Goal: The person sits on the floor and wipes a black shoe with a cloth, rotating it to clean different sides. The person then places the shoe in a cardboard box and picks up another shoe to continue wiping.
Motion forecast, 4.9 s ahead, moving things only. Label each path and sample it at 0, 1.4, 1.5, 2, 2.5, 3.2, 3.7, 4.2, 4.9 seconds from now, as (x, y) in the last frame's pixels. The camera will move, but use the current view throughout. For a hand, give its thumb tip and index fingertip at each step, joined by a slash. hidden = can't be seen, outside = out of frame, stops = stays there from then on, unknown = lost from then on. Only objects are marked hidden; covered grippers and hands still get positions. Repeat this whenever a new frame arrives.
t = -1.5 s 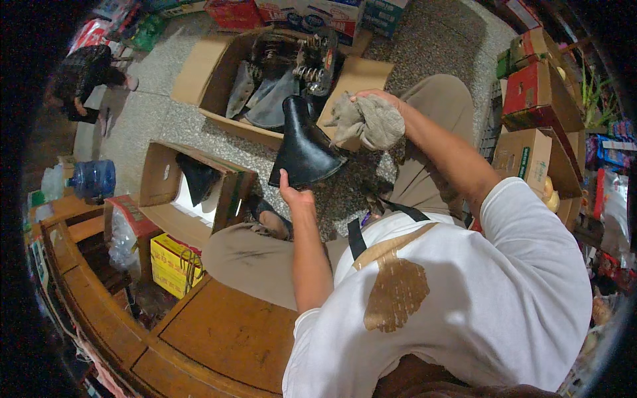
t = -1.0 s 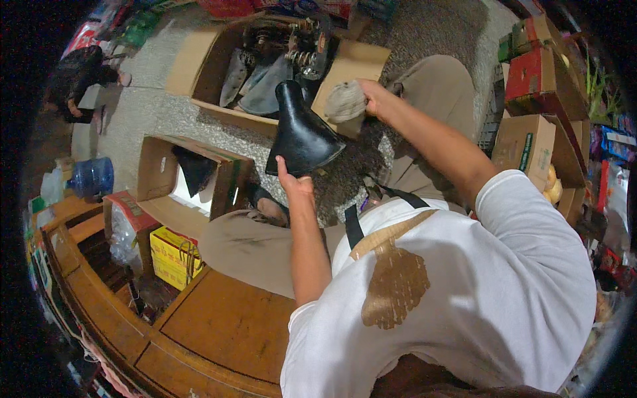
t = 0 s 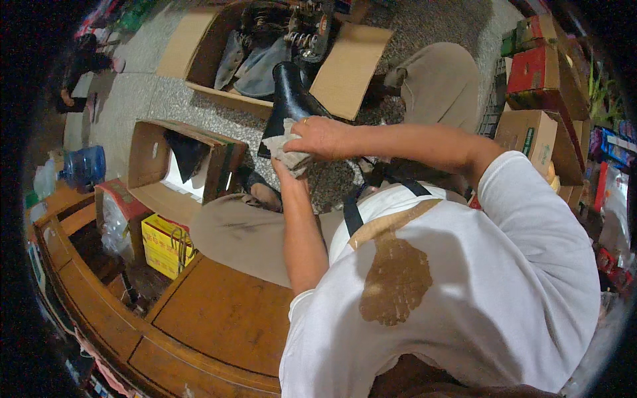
black bicycle saddle: (291, 104) (286, 119) (286, 117) (280, 122) (286, 120) (289, 118) (283, 114) (281, 115) (287, 116)
beige cleaning cloth: (288, 149) (336, 87) (342, 82) (302, 112) (309, 104) (326, 111) (311, 106) (340, 108) (357, 67)
left hand: (271, 141)/(285, 129) (287, 144)/(297, 140) (286, 143)/(296, 137) (290, 140)/(301, 134) (291, 140)/(301, 134) (293, 139)/(302, 134) (303, 142)/(300, 134) (316, 127)/(296, 104) (287, 137)/(296, 134)
right hand: (305, 149)/(289, 149) (331, 75)/(322, 80) (336, 70)/(326, 73) (313, 126)/(292, 95) (326, 114)/(300, 91) (323, 118)/(332, 104) (309, 117)/(316, 117) (329, 79)/(320, 89) (364, 30)/(349, 46)

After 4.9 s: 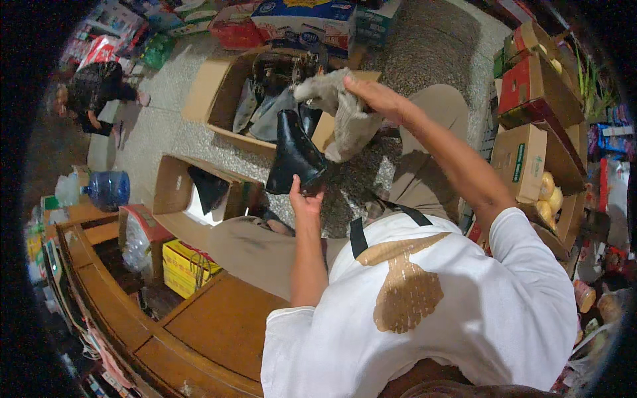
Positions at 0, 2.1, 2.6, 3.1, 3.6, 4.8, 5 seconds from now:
black bicycle saddle: (295, 156) (290, 160) (285, 143) (297, 155) (292, 156) (284, 153) (289, 156)
beige cleaning cloth: (343, 111) (335, 158) (311, 175) (353, 147) (334, 160) (316, 164) (327, 162)
left hand: (295, 175)/(303, 172) (296, 176)/(305, 173) (292, 175)/(298, 166) (306, 171)/(308, 169) (308, 173)/(311, 170) (279, 177)/(295, 173) (280, 176)/(297, 175)
right hand: (343, 80)/(337, 93) (328, 165)/(316, 153) (319, 190)/(311, 180) (353, 157)/(340, 140) (327, 171)/(320, 155) (311, 177)/(303, 160) (326, 172)/(316, 155)

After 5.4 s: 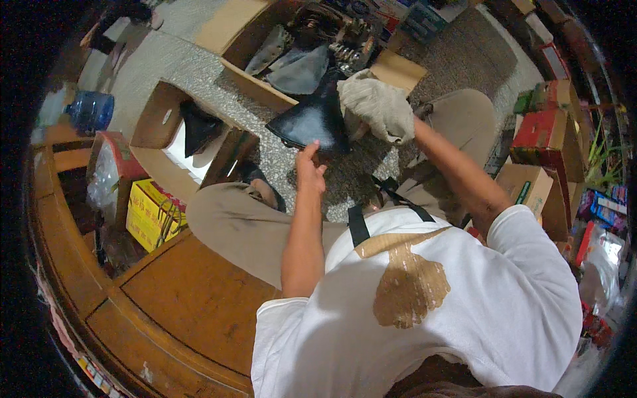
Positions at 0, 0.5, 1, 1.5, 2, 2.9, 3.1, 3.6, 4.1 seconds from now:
black bicycle saddle: (317, 119) (314, 121) (312, 122) (314, 122) (313, 116) (291, 132) (267, 147) (320, 81) (299, 155)
beige cleaning cloth: (376, 107) (308, 121) (351, 82) (374, 89) (404, 84) (394, 74) (327, 83) (278, 138) (292, 106)
left hand: (313, 142)/(315, 142) (323, 150)/(320, 148) (323, 146)/(318, 146) (315, 141)/(318, 140) (295, 145)/(309, 138) (299, 163)/(289, 158) (297, 163)/(288, 158) (290, 156)/(284, 145) (314, 165)/(303, 156)
right hand: (355, 114)/(345, 102) (304, 130)/(304, 120) (353, 76)/(353, 73) (379, 71)/(373, 67) (420, 64)/(404, 58) (414, 54)/(391, 51) (354, 56)/(325, 61) (293, 148)/(273, 125) (298, 92)/(287, 69)

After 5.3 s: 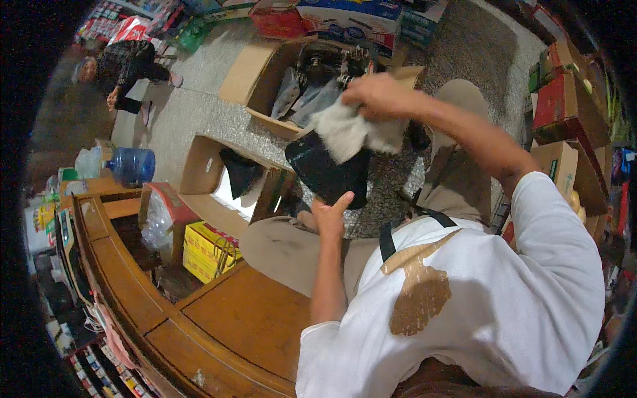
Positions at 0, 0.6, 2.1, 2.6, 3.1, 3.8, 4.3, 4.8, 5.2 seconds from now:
black bicycle saddle: (330, 167) (329, 180) (323, 161) (324, 175) (328, 164) (313, 161) (325, 184) (319, 131) (239, 173)
beige cleaning cloth: (350, 127) (311, 161) (337, 84) (330, 155) (315, 108) (336, 120) (288, 164) (307, 177) (398, 151)
left hand: (350, 194)/(334, 183) (331, 189)/(325, 186) (318, 188)/(319, 176) (324, 187)/(324, 175) (319, 188)/(322, 172) (319, 184)/(323, 170) (339, 185)/(332, 180) (341, 182)/(332, 170) (266, 189)/(263, 173)
right hand: (359, 114)/(342, 103) (324, 145)/(313, 140) (349, 84)/(334, 69) (307, 139)/(300, 122) (327, 125)/(315, 113) (363, 123)/(340, 112) (311, 160)/(295, 149) (328, 175)/(302, 172) (399, 142)/(380, 138)

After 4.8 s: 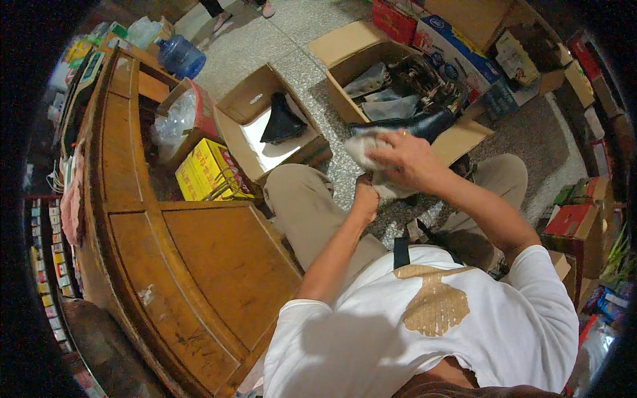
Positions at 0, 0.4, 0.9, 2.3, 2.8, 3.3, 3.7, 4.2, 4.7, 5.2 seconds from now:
black bicycle saddle: (410, 127) (338, 111) (243, 120) (280, 143) stops
beige cleaning cloth: (374, 157) (447, 185) (436, 168) (417, 160) (422, 164) (422, 166) (437, 168) (456, 168) stops
dusty black bicycle saddle: (444, 95) (444, 95) (444, 95) (444, 95) (444, 95) (444, 95) (444, 95) (457, 99) (446, 91) (414, 94)
left hand: (391, 180)/(387, 166) (334, 144)/(333, 130) (236, 129)/(244, 132) (268, 159)/(261, 166) (257, 148)/(257, 158) (244, 153)/(244, 161) (329, 135)/(334, 124) (452, 120)/(441, 107) (443, 106)/(438, 101) (393, 85)/(390, 81)
right hand: (391, 167)/(374, 150) (452, 178)/(440, 165) (438, 160)/(429, 148) (422, 157)/(414, 144) (425, 162)/(418, 148) (420, 160)/(413, 149) (435, 159)/(429, 145) (456, 164)/(449, 147) (461, 161)/(455, 145) (463, 156)/(455, 140)

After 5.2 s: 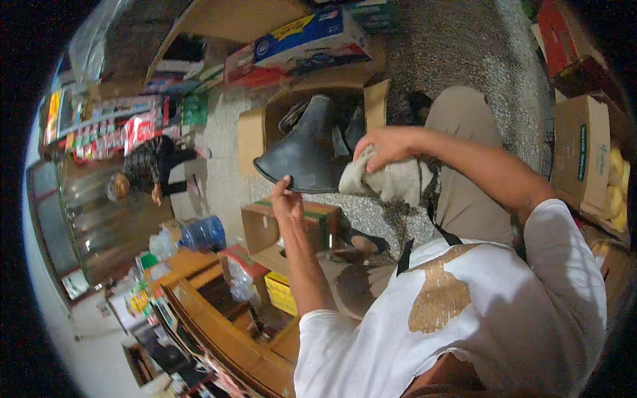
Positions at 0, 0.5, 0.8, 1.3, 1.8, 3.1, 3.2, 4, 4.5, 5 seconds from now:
beige cleaning cloth: (385, 179) (326, 213) (351, 215) (353, 157) (345, 170) (332, 207) (341, 208) (374, 161) (335, 201) (363, 194)
dusty black bicycle saddle: (307, 152) (356, 165) (365, 170) (362, 188) (364, 188) (356, 163) (358, 164) (364, 191) (372, 168) (380, 196)
left hand: (287, 175)/(286, 168) (350, 214)/(347, 204) (355, 206)/(354, 195) (354, 204)/(353, 199) (342, 204)/(346, 193) (339, 212)/(344, 197) (336, 213)/(342, 197) (356, 203)/(355, 196) (367, 209)/(359, 199) (372, 212)/(362, 202)
right hand: (372, 172)/(358, 160) (348, 209)/(330, 199) (369, 212)/(346, 210) (364, 164)/(354, 156) (363, 175)/(352, 171) (346, 207)/(343, 203) (358, 210)/(350, 209) (368, 156)/(362, 143) (349, 210)/(338, 203) (340, 196)/(337, 186)

